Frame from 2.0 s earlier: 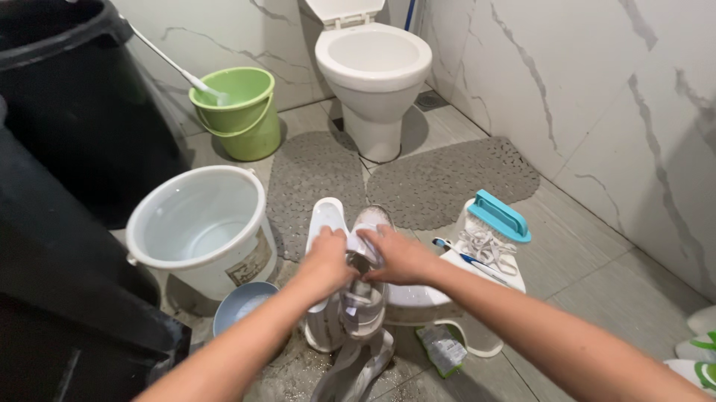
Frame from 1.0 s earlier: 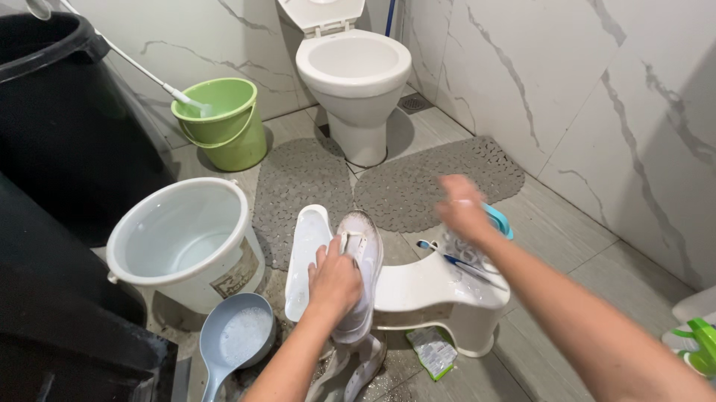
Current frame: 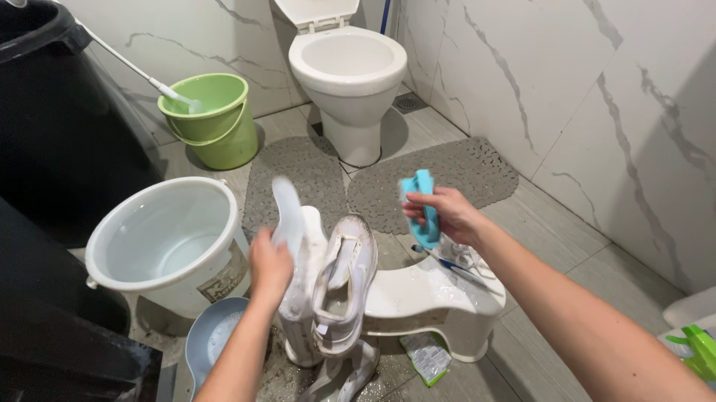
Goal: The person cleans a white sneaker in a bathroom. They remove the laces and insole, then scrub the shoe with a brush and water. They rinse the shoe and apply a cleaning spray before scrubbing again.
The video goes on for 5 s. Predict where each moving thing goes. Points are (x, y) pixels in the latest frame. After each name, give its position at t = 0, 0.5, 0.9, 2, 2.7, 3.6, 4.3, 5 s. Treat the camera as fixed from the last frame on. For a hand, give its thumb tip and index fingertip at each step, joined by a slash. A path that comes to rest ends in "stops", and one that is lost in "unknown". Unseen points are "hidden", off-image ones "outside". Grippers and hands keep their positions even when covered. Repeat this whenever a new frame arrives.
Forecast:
white sneaker: (345, 281) (354, 270) (336, 277) (293, 289) (310, 278) (304, 282) (311, 278) (291, 271)
turquoise scrub brush: (422, 209) (474, 211) (424, 255) (264, 237) (392, 218) (342, 241) (379, 233) (315, 200)
pale gray insole: (290, 240) (449, 240) (446, 301) hidden (424, 323) stops
blue water dipper: (218, 337) (218, 337) (218, 337) (231, 339) (175, 326) (257, 198) (169, 349) (207, 387)
left hand: (281, 245)/(274, 231) (382, 277)/(340, 233) (331, 316)/(315, 248) (238, 373)/(222, 377) (144, 345)/(96, 374) (229, 232)/(183, 248) (136, 396)/outside (208, 354)/(162, 320)
right hand: (413, 193)/(413, 198) (450, 219)/(452, 204) (437, 282)/(440, 261) (303, 253)/(309, 242) (381, 205)/(385, 206) (336, 239)/(331, 226) (357, 241)/(375, 227) (321, 214)/(335, 183)

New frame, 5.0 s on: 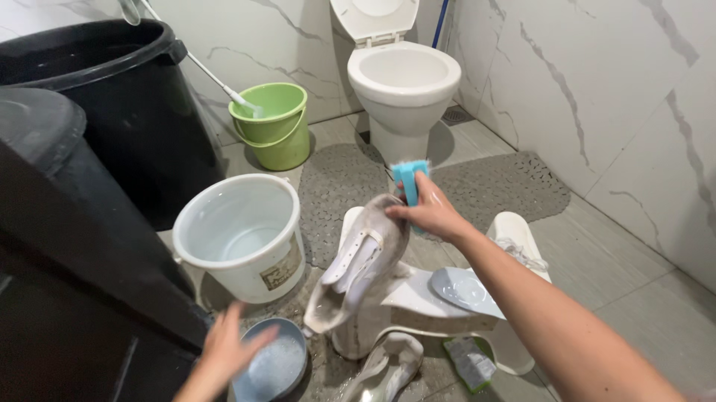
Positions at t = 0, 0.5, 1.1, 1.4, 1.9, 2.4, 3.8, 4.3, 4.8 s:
white sneaker: (358, 262) (371, 267) (357, 286) (353, 254) (335, 195) (345, 258) (345, 289) (351, 287) (353, 290)
turquoise scrub brush: (411, 190) (432, 219) (392, 234) (405, 231) (383, 213) (414, 246) (365, 263) (376, 256) (383, 256)
left hand: (279, 332)/(241, 299) (341, 320)/(337, 253) (343, 277)/(335, 272) (323, 256)/(325, 246) (298, 231)/(299, 222) (310, 251)/(313, 239) (352, 283)/(348, 263) (354, 285)/(347, 255) (343, 321)/(342, 262)
right hand: (388, 213)/(400, 186) (398, 225)/(422, 210) (374, 254)/(389, 239) (357, 248)/(400, 230) (347, 248)/(366, 212) (397, 229)/(408, 226) (377, 271)/(369, 266) (382, 270)/(373, 258) (392, 270)/(384, 261)

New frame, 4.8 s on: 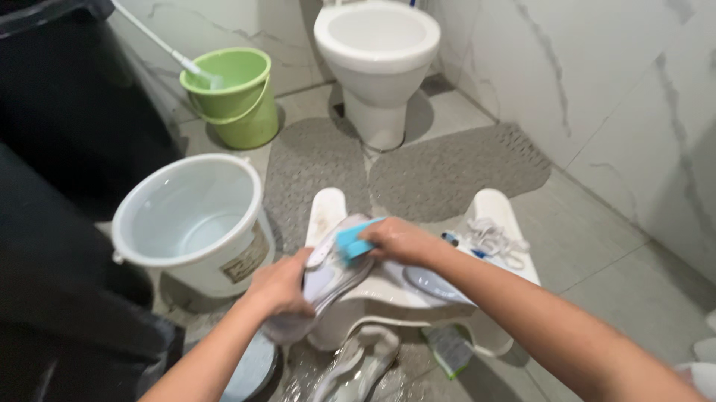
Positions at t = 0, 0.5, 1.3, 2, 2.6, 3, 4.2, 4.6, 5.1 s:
white sneaker: (324, 277) (332, 261) (335, 261) (328, 266) (333, 256) (324, 245) (324, 254) (327, 255) (327, 249)
turquoise scrub brush: (357, 240) (391, 216) (387, 230) (365, 226) (372, 200) (357, 262) (353, 251) (373, 253) (338, 263)
left hand: (313, 314)/(311, 247) (320, 298)/(317, 239) (322, 299)/(315, 248) (310, 307)/(312, 237) (307, 289)/(313, 254) (292, 280)/(314, 246) (280, 274)/(310, 247) stops
right hand: (367, 256)/(359, 246) (396, 234)/(388, 223) (392, 245)/(384, 233) (373, 247)/(367, 235) (367, 186)/(370, 201) (333, 249)/(348, 265) (336, 241)/(354, 249) (355, 238)/(369, 245) (323, 257)/(344, 260)

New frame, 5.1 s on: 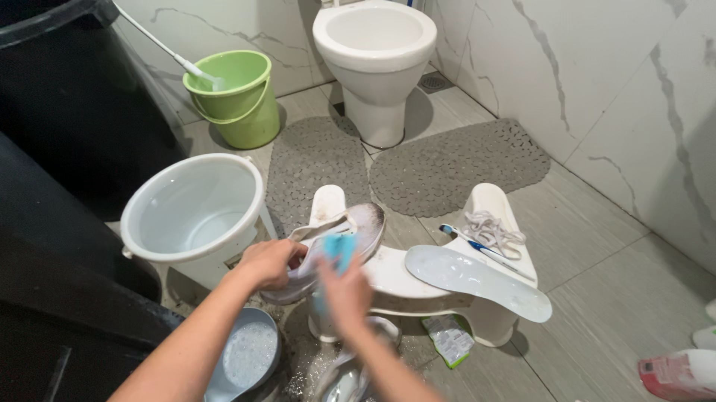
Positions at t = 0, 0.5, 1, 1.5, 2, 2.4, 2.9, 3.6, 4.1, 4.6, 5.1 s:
white sneaker: (322, 250) (330, 245) (327, 250) (321, 255) (337, 250) (337, 251) (290, 242) (262, 233) (306, 244) (333, 217) (315, 238)
turquoise scrub brush: (333, 264) (316, 282) (324, 272) (341, 260) (386, 229) (467, 219) (450, 223) (365, 268) (373, 259) stops
left hand: (280, 275)/(304, 255) (283, 273)/(306, 256) (279, 276)/(303, 257) (279, 277)/(306, 255) (324, 288)/(328, 263) (323, 281)/(324, 257) (276, 181)/(279, 193) (222, 188)/(231, 194) (318, 270)/(310, 262) (324, 256)/(329, 253) (324, 284)/(316, 265)
right hand: (318, 258)/(340, 260) (310, 270)/(330, 265) (312, 262)/(331, 265) (327, 254)/(346, 256) (374, 221)/(386, 214) (455, 212)/(453, 201) (433, 218)/(429, 205) (361, 272)/(357, 243) (375, 257)/(376, 242) (370, 261)/(369, 260) (371, 262)/(371, 269)

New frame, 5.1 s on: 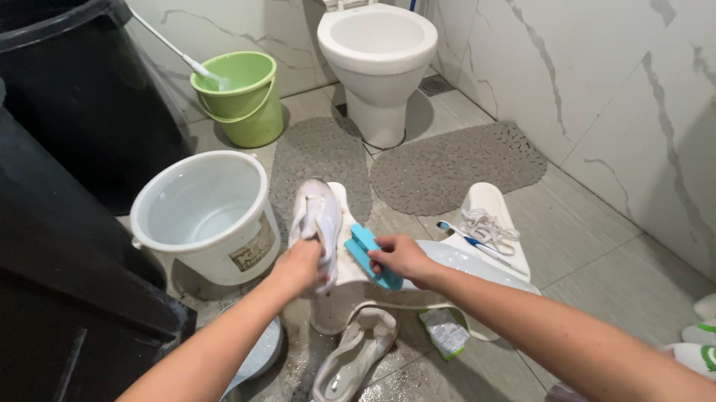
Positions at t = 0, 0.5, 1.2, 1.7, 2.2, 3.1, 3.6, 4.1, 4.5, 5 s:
white sneaker: (315, 232) (313, 228) (324, 216) (313, 256) (320, 205) (309, 243) (313, 223) (315, 219) (335, 177) (346, 152)
left hand: (323, 276)/(315, 258) (320, 270)/(312, 255) (332, 251)/(321, 236) (311, 309)/(295, 295) (328, 214)/(320, 215) (312, 234)/(306, 232) (220, 211)/(192, 215) (280, 209)/(272, 216) (241, 186)/(234, 177) (259, 191)/(265, 198)
right hand: (369, 255)/(369, 262) (370, 254)/(370, 262) (372, 251)/(372, 257) (371, 251)/(372, 254) (371, 249)/(372, 245) (326, 245)/(316, 230) (305, 262)/(303, 242) (324, 252)/(321, 228) (346, 188)/(344, 174) (360, 169)/(357, 156)

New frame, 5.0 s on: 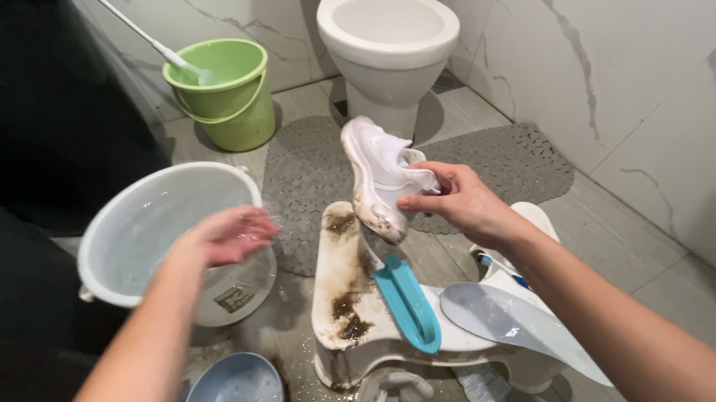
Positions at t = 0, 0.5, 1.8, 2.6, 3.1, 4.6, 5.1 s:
white sneaker: (380, 179) (391, 191) (372, 207) (358, 292) (362, 301) (358, 361) (358, 361)
turquoise scrub brush: (406, 303) (406, 303) (406, 303) (406, 303) (428, 304) (386, 264) (396, 257)
blue water dipper: (236, 386) (236, 386) (236, 386) (236, 386) (236, 386) (253, 382) (202, 366)
left hand: (258, 213)/(265, 221) (227, 201)/(220, 184) (209, 240)/(206, 254) (328, 281)/(353, 237) (374, 277)/(351, 295) outside outside
right hand: (402, 205)/(394, 182) (400, 216)/(396, 189) (367, 239)/(366, 213) (352, 294)/(341, 260) (418, 296)/(429, 286) (375, 243)/(368, 235) (375, 237)/(376, 231)

